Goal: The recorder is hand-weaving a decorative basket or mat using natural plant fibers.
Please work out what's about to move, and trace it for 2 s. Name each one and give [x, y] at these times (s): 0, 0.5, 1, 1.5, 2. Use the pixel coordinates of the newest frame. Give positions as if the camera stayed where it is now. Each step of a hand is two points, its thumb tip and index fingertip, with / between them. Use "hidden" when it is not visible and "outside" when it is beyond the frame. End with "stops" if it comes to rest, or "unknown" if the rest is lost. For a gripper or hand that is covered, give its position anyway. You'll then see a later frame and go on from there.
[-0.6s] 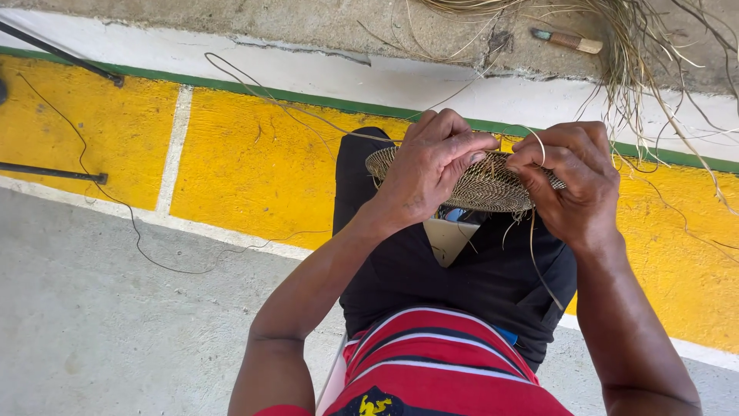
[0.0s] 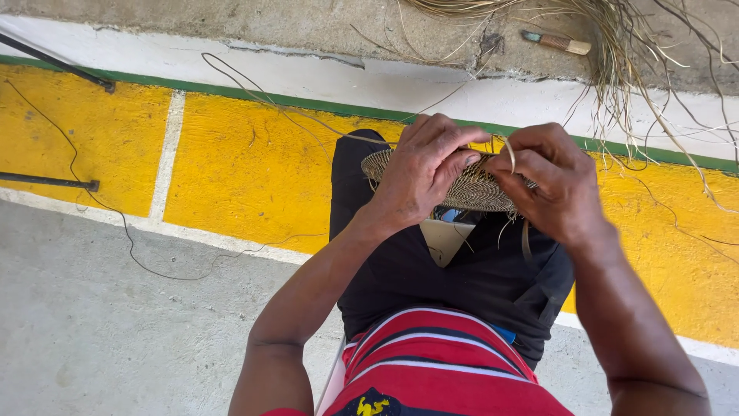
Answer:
thin pale weaving fiber strand: [509, 149] [490, 171] [487, 167] [491, 149] [481, 124]
left hand: [477, 163]/[485, 140] [474, 170]/[472, 159] [482, 170]/[477, 158] [480, 165]/[480, 157] [472, 161]/[475, 150]
right hand: [495, 176]/[500, 165] [495, 162]/[483, 152] [501, 161]/[486, 153] [487, 114]/[497, 130] [479, 84]/[503, 103]

